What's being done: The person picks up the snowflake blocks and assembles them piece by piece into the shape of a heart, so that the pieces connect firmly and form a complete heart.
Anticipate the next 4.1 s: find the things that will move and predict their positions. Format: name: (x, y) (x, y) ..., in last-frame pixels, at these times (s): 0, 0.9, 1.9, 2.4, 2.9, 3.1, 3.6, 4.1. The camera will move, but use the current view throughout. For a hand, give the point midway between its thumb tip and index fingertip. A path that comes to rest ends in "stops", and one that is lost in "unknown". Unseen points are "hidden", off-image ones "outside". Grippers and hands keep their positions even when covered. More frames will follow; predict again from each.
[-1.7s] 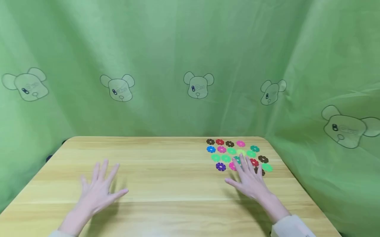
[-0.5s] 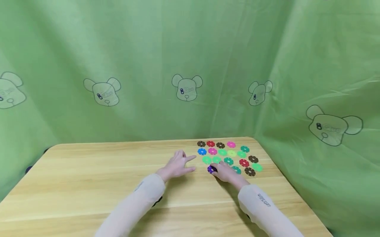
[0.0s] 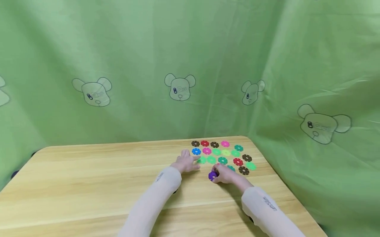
purple snowflake block: (213, 176) (215, 176) (214, 157) (207, 155) (203, 158) (202, 158) (199, 161) (185, 160)
light green snowflake block: (202, 159) (198, 165) (197, 152) (196, 151) (194, 155) (195, 155) (192, 152) (178, 153)
left hand: (209, 161) (209, 165) (208, 150) (208, 150) (206, 154) (206, 154) (203, 150) (189, 149)
right hand: (221, 176) (223, 178) (222, 154) (217, 150) (212, 152) (210, 152) (206, 154) (225, 155)

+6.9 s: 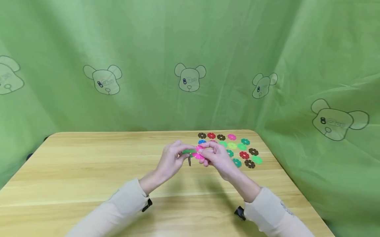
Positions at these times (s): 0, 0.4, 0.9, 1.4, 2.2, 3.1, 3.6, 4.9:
purple snowflake block: (189, 160) (192, 158) (195, 147) (197, 147) (195, 150) (187, 148) (184, 145) (186, 148)
light green snowflake block: (189, 151) (190, 148) (185, 144) (187, 149) (182, 153) (175, 150) (171, 148) (173, 150)
pink snowflake block: (200, 153) (200, 149) (188, 135) (187, 139) (185, 139) (178, 137) stops
teal snowflake block: (236, 163) (236, 163) (236, 163) (236, 163) (236, 163) (235, 161) (221, 151) (198, 148)
left hand: (202, 151) (202, 148) (195, 142) (198, 144) (204, 149) (197, 148) (193, 146) (194, 148)
right hand: (208, 148) (209, 143) (208, 149) (210, 148) (208, 151) (242, 161) (230, 153) (206, 143)

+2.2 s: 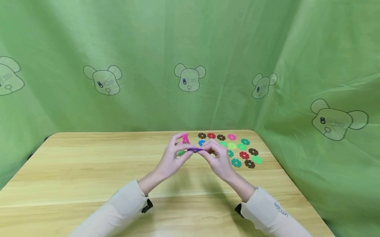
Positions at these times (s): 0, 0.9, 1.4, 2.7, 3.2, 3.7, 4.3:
purple snowflake block: (195, 149) (187, 147) (184, 145) (186, 148) stops
light green snowflake block: (182, 153) (175, 150) (171, 148) (173, 150) (173, 149) (174, 150) (174, 153)
pink snowflake block: (185, 139) (178, 137) stops
teal snowflake block: (236, 163) (235, 161) (221, 151) (198, 148) (197, 148) (199, 149) (193, 150)
left hand: (204, 149) (197, 148) stops
right hand: (208, 151) (242, 161) (230, 153) (206, 143) (206, 142) (206, 144) (201, 143)

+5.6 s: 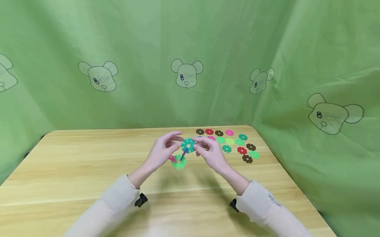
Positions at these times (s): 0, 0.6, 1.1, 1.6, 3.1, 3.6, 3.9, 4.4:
purple snowflake block: (183, 154) (178, 158) (174, 157) (174, 157) (176, 155) stops
light green snowflake block: (179, 162) (175, 167) (171, 166) (171, 165) (174, 162) (174, 160) (175, 160) (177, 158)
pink snowflake block: (172, 159) (168, 165) (164, 164) (164, 163) (168, 162) (167, 161) stops
teal snowflake block: (188, 145) (181, 148) (178, 148) (178, 148) (179, 146) (179, 146) (177, 144) (177, 141)
brown snowflake block: (248, 159) (248, 159) (248, 159) (248, 159) (191, 148) (187, 149) (186, 147) (186, 143)
right hand: (202, 142) (207, 141) (249, 154) (256, 160) (201, 146) (197, 146) (196, 145) (197, 140)

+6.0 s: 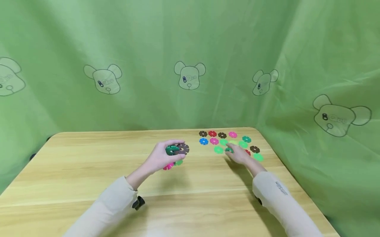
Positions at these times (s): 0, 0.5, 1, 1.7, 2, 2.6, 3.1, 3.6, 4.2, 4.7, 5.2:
purple snowflake block: hidden hidden hidden (172, 167) (172, 167) (174, 170) (174, 170) (175, 170) (174, 169) (178, 167) (180, 170)
light green snowflake block: (178, 163) (178, 163) (176, 167) (175, 171) (175, 169) (178, 170) (178, 171) (180, 171) (178, 170) (184, 169) (186, 172)
pink snowflake block: (169, 166) (168, 167) (165, 170) (164, 173) (165, 172) (167, 173) (166, 174) (168, 174) (166, 173) (173, 173) (178, 178)
teal snowflake block: (172, 149) (172, 150) (172, 152) (171, 152) (171, 151) (173, 155) (173, 154) (173, 153) (175, 152) (173, 152) (176, 163)
teal snowflake block: (229, 150) (227, 156) (228, 160) (218, 151) (207, 147) (193, 154) (192, 153) (192, 151) (191, 152) (191, 147) (189, 148)
left hand: (194, 148) (195, 148) (196, 151) (195, 154) (195, 151) (198, 156) (197, 156) (198, 154) (200, 154) (197, 150) (198, 144)
right hand: (233, 146) (235, 156) (239, 159) (229, 153) (217, 147) (204, 151) (203, 150) (204, 148) (202, 148) (205, 145) (203, 148)

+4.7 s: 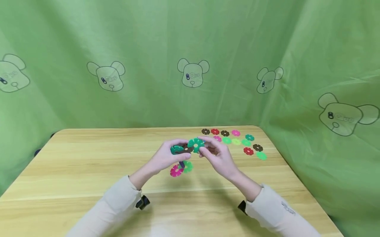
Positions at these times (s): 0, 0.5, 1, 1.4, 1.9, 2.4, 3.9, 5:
purple snowflake block: (182, 165) (183, 168) (178, 166) (175, 167) (174, 165) (174, 166) (178, 164) (180, 161)
light green snowflake block: (187, 167) (190, 170) (186, 169) (182, 169) (182, 168) (182, 168) (184, 163) (187, 158)
teal snowflake block: (176, 149) (179, 161) (173, 161) (170, 161) (169, 160) (168, 160) hidden hidden
brown snowflake block: (187, 149) (182, 153) (179, 152) (176, 152) (174, 151) (174, 151) (176, 151) (177, 154)
teal snowflake block: (196, 145) (192, 146) (187, 145) (183, 145) (181, 143) (182, 143) (186, 145) (182, 143)
light green snowflake block: (261, 155) (261, 155) (261, 155) (261, 155) (255, 157) (242, 155) (195, 144) (193, 143)
left hand: (201, 148) (202, 142) (197, 141) (193, 141) (191, 139) (189, 138) (196, 143) (193, 143)
right hand: (208, 143) (206, 146) (236, 131) (266, 146) (263, 156) (249, 153) (206, 139) (205, 141)

